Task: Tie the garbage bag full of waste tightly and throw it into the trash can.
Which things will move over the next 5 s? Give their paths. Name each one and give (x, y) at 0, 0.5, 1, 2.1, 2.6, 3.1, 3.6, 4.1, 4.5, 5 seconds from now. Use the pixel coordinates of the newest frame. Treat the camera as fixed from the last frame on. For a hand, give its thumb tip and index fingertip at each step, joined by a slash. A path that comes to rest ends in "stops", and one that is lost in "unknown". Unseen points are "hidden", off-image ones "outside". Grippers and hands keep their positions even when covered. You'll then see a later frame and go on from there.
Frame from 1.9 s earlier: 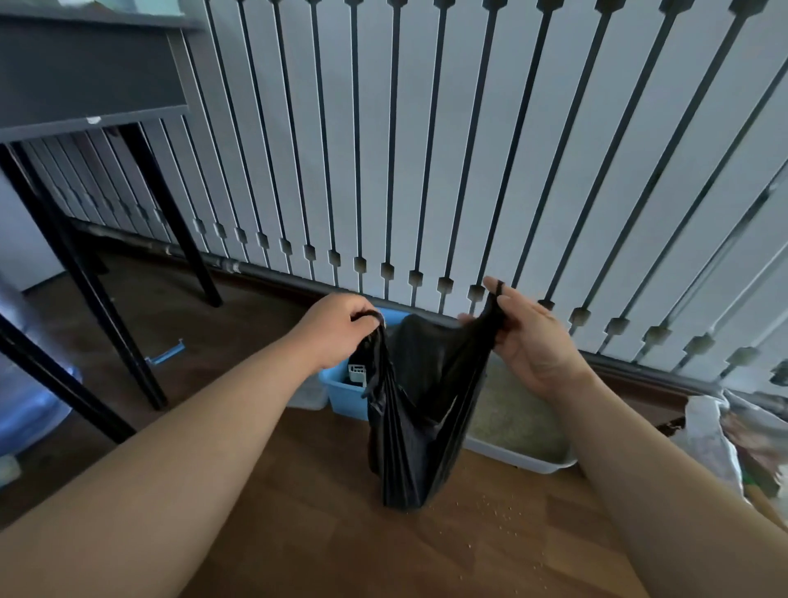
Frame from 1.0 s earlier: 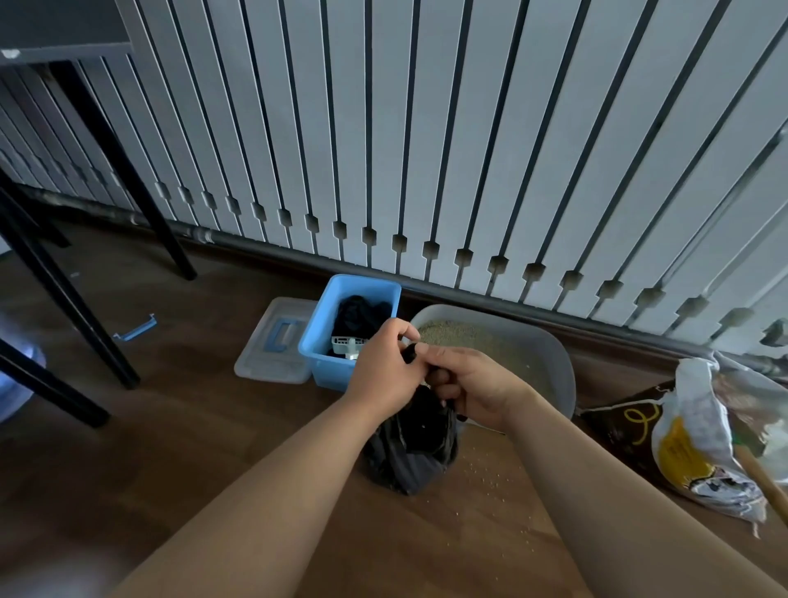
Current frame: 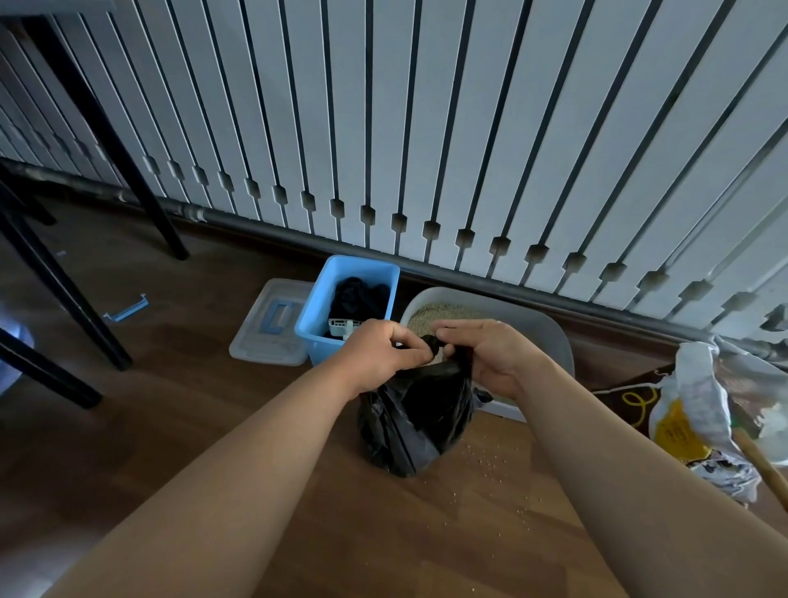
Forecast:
black garbage bag: (415, 413) (410, 417) (403, 412) (406, 436) (432, 381) (680, 160) hidden hidden hidden hidden
left hand: (434, 354)/(431, 351) (421, 344)/(432, 341) (339, 360)/(351, 357) (399, 400)/(398, 403) (417, 344)/(421, 345) (634, 100)/(634, 115) unknown
right hand: (435, 337)/(426, 331) (432, 336)/(426, 323) (503, 366)/(489, 348) (427, 416)/(432, 425) (469, 355)/(457, 354) (740, 139)/(717, 139) unknown

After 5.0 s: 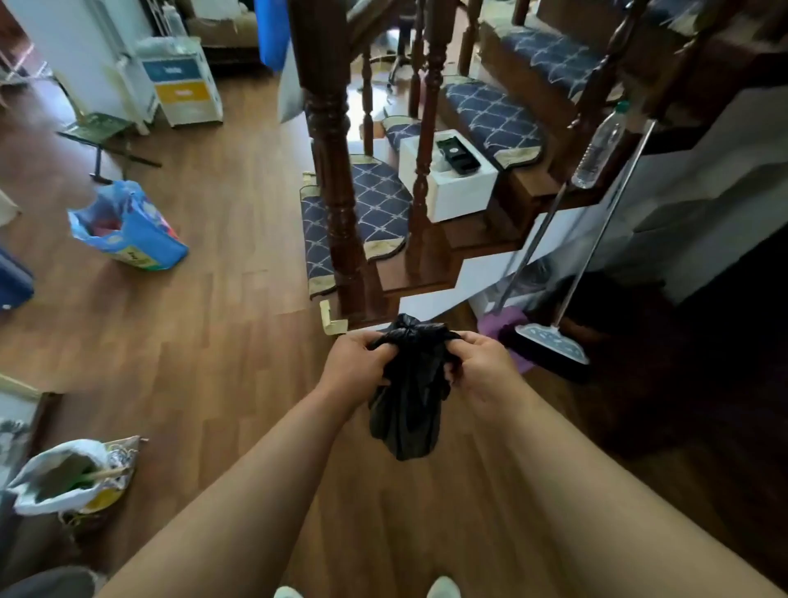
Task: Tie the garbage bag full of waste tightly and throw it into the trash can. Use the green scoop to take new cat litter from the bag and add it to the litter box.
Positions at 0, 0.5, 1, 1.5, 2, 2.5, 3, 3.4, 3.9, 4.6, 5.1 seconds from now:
black garbage bag: (410, 388) (604, 345) (656, 261) (673, 251) (642, 268) (608, 301) hidden hidden hidden hidden hidden
left hand: (394, 345)/(407, 344) (598, 299)/(606, 301) (659, 237)/(661, 240) (667, 233)/(672, 231) (640, 256)/(643, 254) (601, 285)/(597, 289) (625, 265)/(625, 265) (608, 228)/(607, 224) (483, 217)/(478, 213) (114, 399)/(113, 392) outside
right hand: (444, 344)/(434, 343) (643, 316)/(641, 307) (698, 258)/(697, 247) (700, 250)/(704, 243) (666, 269)/(665, 266) (630, 297)/(628, 297) (640, 263)/(635, 259) (629, 224)/(619, 220) (509, 201)/(493, 199) (151, 342)/(134, 350) outside

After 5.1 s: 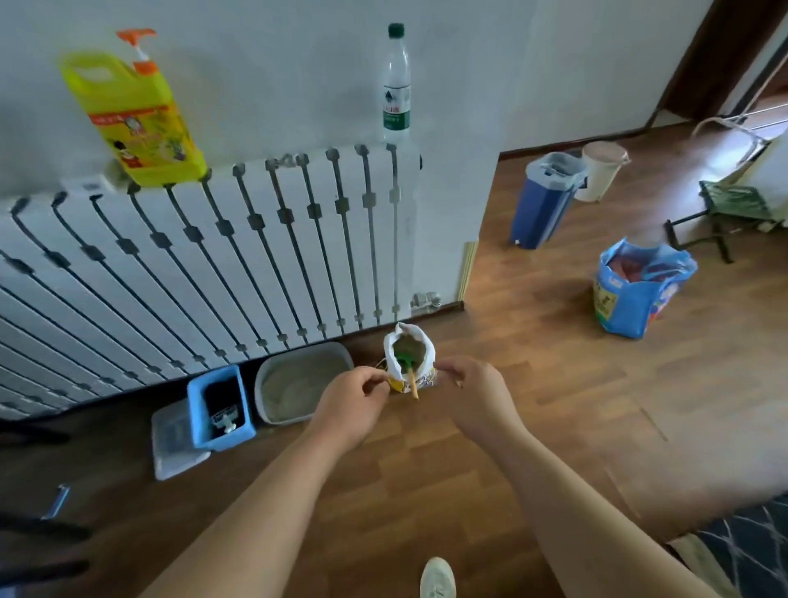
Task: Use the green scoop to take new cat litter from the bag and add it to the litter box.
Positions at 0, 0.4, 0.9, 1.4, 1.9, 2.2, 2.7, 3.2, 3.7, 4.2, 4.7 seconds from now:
green scoop with wooden handle: (409, 367) (409, 367) (409, 367) (409, 367) (413, 359) (418, 357) (421, 354) (410, 365) (412, 360) stops
left hand: (387, 382)/(392, 375) (377, 324)/(379, 322) (382, 317)/(384, 321) (393, 350)/(386, 361) (387, 356)/(384, 359) stops
right hand: (442, 372)/(426, 367) (428, 323)/(417, 322) (417, 327)/(409, 327) (414, 370)/(415, 372) (420, 375)/(422, 373) (429, 367)/(425, 369) (428, 365)/(425, 365) (413, 367)/(414, 373) (419, 369)/(417, 379) (423, 376)/(421, 390) (425, 374)/(423, 388)

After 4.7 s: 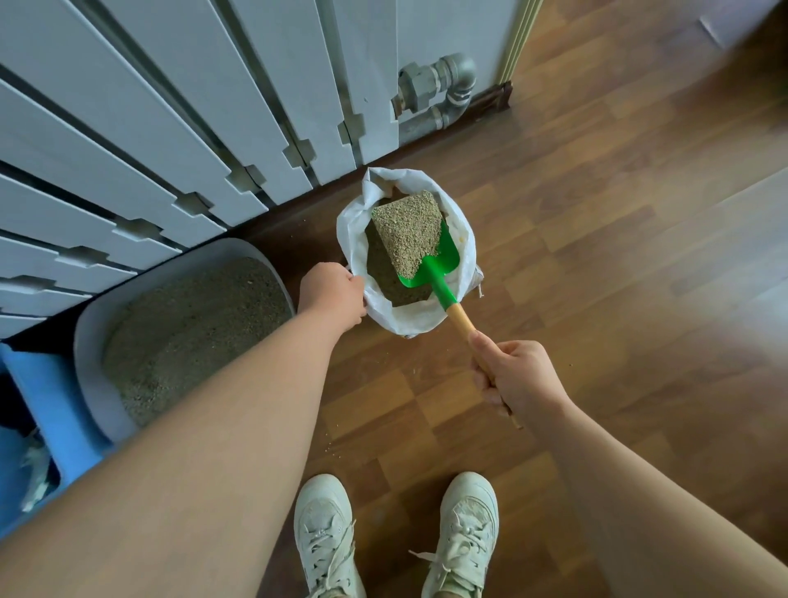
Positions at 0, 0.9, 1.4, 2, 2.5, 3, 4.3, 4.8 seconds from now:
green scoop with wooden handle: (437, 279) (290, 306) (182, 394) (170, 391) (213, 391) (203, 390) (405, 299) (436, 339)
left hand: (353, 273)/(355, 290) (245, 333)/(262, 346) (176, 420)/(188, 428) (200, 424)/(201, 423) (200, 422)/(202, 420) (204, 424)/(205, 420) (361, 269)/(350, 288) (352, 285)/(347, 315)
right hand: (472, 329)/(471, 372) (389, 332)/(408, 386) (259, 370)/(279, 397) (229, 367)/(250, 380) (262, 370)/(274, 385) (237, 367)/(262, 386) (471, 291)/(485, 318) (482, 293)/(488, 309)

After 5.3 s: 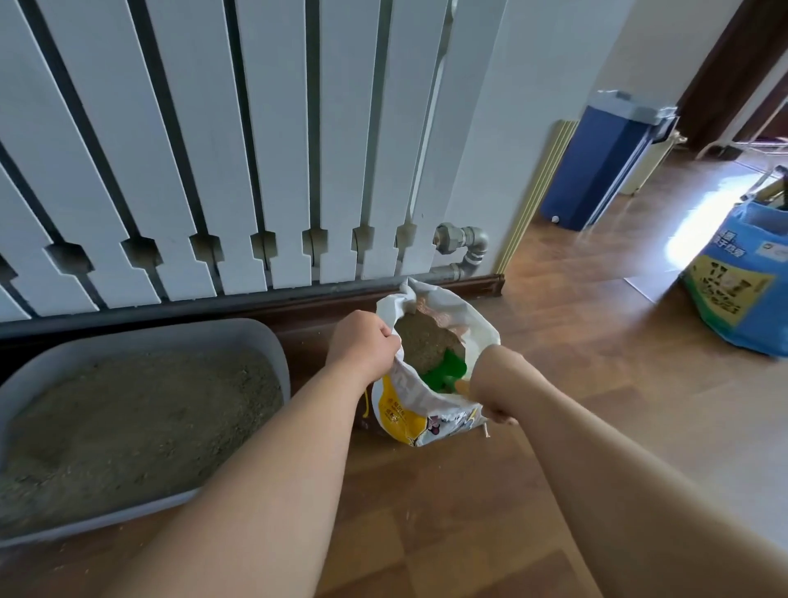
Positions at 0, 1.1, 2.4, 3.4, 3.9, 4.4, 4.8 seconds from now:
green scoop with wooden handle: (449, 380) (461, 380) (432, 374) (467, 348) (355, 319) (212, 390) (162, 389)
left hand: (390, 334)/(388, 353) (378, 336)/(375, 349) (381, 338)/(379, 352) (384, 327)/(375, 339) (296, 360)/(300, 377) (120, 489)/(111, 506) (38, 528)/(28, 541)
right hand: (466, 377)/(480, 383) (487, 403)/(513, 457) (443, 380)/(454, 398) (495, 378)/(513, 428) (394, 346)/(396, 374) (239, 395)/(265, 420) (198, 402)/(209, 421)

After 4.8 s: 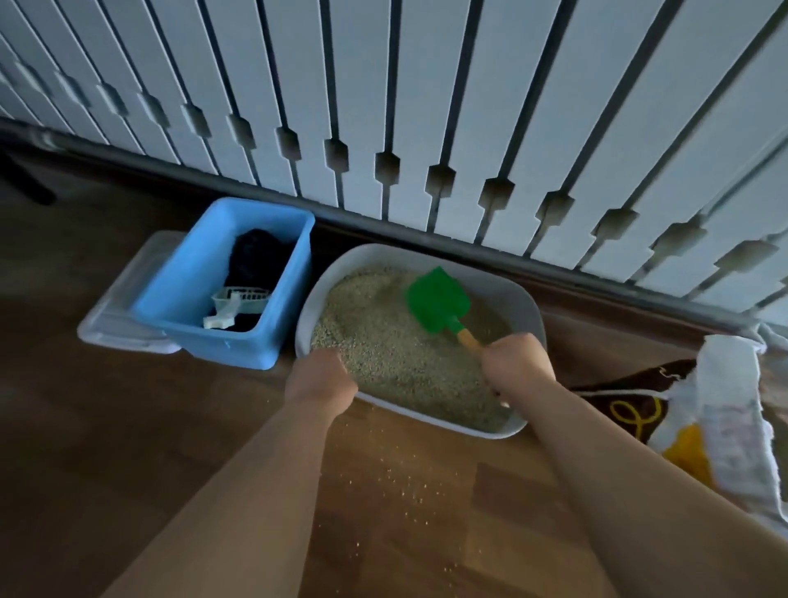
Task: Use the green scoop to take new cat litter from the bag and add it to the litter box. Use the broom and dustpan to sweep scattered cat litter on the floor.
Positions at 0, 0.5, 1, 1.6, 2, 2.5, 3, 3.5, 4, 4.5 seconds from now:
green scoop with wooden handle: (452, 323) (390, 342) (483, 355) (485, 340) (549, 386) outside outside outside outside hidden
left hand: (342, 381)/(339, 388) (333, 382)/(337, 392) (366, 393)/(368, 405) (410, 353)/(411, 350) (463, 338)/(466, 335) outside/(771, 309) outside unknown
right hand: (477, 350)/(481, 373) (406, 358)/(425, 387) (540, 384)/(533, 389) (533, 395)/(530, 377) (637, 471)/(632, 484) outside outside unknown

